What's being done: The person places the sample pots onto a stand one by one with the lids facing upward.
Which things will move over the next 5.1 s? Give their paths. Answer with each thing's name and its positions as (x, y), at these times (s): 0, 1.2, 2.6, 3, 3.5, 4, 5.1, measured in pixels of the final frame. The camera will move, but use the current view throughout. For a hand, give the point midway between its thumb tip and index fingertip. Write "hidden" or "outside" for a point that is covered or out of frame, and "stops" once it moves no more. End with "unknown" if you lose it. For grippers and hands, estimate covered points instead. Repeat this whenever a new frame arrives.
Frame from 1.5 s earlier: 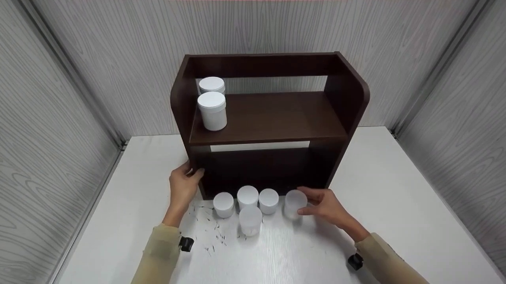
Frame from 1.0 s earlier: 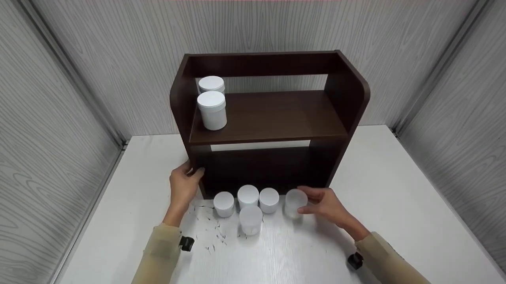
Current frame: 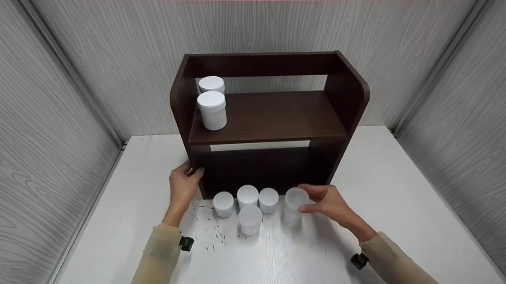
translucent plastic sample pot: (296, 203) (299, 196) (292, 155) (285, 137) (273, 119) (259, 106) (243, 95)
right hand: (295, 194) (299, 186) (293, 142) (284, 124) (272, 105) (256, 91) (240, 80)

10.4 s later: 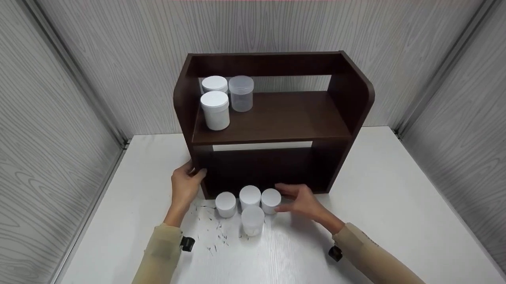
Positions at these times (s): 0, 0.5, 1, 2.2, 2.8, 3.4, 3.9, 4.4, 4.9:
small white sample pot: (270, 201) (270, 201) (271, 202) (284, 205) (285, 207) (287, 209) (288, 209) (292, 211) (295, 208)
right hand: (272, 193) (270, 194) (270, 195) (283, 199) (283, 200) (285, 202) (285, 203) (289, 203) (293, 200)

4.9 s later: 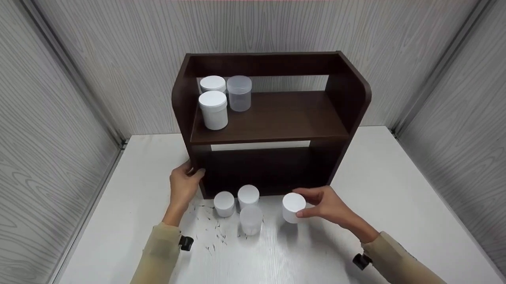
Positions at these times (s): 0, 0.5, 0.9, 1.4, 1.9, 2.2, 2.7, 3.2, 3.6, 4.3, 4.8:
small white sample pot: (293, 207) (294, 201) (294, 189) (291, 169) (283, 155) (278, 144) (266, 131) (254, 120) (248, 114) (242, 110) (241, 110)
right hand: (291, 199) (292, 193) (292, 181) (289, 161) (281, 146) (277, 134) (264, 120) (251, 109) (244, 102) (237, 99) (237, 98)

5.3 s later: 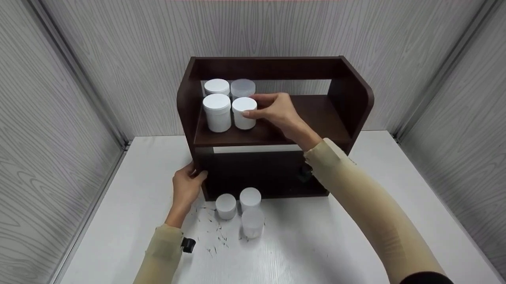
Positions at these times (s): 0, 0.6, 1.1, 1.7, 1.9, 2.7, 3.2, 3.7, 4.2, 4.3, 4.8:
right hand: (242, 102) (254, 105) (280, 140) (293, 190) (294, 196) (288, 211) (270, 215) (257, 213) (253, 214) (253, 214) (259, 215)

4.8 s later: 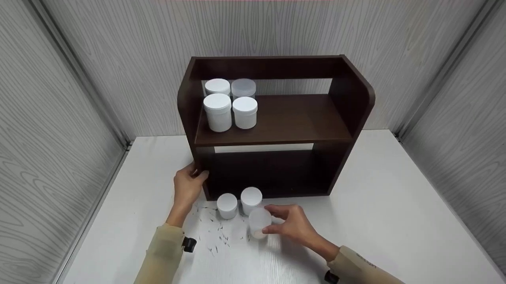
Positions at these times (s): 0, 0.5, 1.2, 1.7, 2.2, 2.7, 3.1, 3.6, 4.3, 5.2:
translucent plastic sample pot: (259, 223) (263, 223) (276, 223) (280, 222) (280, 222) (283, 222) (286, 217) (292, 208) (299, 188) (301, 154)
right hand: (261, 214) (263, 214) (276, 213) (279, 213) (278, 213) (281, 213) (285, 207) (290, 197) (299, 178) (301, 142)

